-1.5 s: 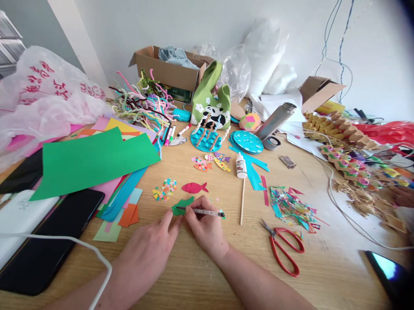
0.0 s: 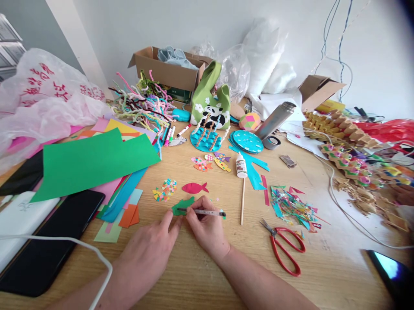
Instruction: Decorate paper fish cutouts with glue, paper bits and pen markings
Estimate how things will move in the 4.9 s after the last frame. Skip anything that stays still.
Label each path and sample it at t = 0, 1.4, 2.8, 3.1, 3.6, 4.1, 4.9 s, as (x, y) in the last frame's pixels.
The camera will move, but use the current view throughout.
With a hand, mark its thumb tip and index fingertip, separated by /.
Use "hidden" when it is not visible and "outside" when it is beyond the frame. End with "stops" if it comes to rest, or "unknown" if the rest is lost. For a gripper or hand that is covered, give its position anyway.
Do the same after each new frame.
clear pen with black tip: (201, 212) (216, 209) (266, 235) (223, 228) (218, 215) (247, 171) (229, 180)
green paper fish: (183, 206) (182, 207) (196, 227) (197, 229) (198, 222) (221, 172) (209, 185)
red paper fish: (194, 188) (194, 188) (194, 188) (194, 188) (194, 188) (196, 184) (183, 164)
left hand: (155, 234)/(176, 222) (156, 236)/(178, 219) (160, 258)/(187, 236) (160, 258)/(187, 237) (170, 251)/(192, 231) (194, 200)/(198, 190) (194, 197)/(204, 188)
right hand: (188, 209)/(191, 214) (203, 198)/(203, 203) (254, 223)/(242, 217) (211, 226)/(207, 218) (214, 212)/(205, 208) (235, 170)/(235, 168) (223, 176)/(217, 171)

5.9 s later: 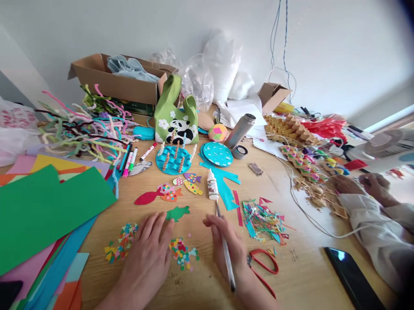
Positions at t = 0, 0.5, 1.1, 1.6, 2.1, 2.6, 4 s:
clear pen with black tip: (224, 245) (266, 270) (193, 214) stops
red-handled scissors: (259, 268) (273, 272) (265, 261) stops
right hand: (213, 228)/(205, 220) (254, 260)/(252, 247) (180, 210)/(174, 210) (179, 210)/(184, 215) stops

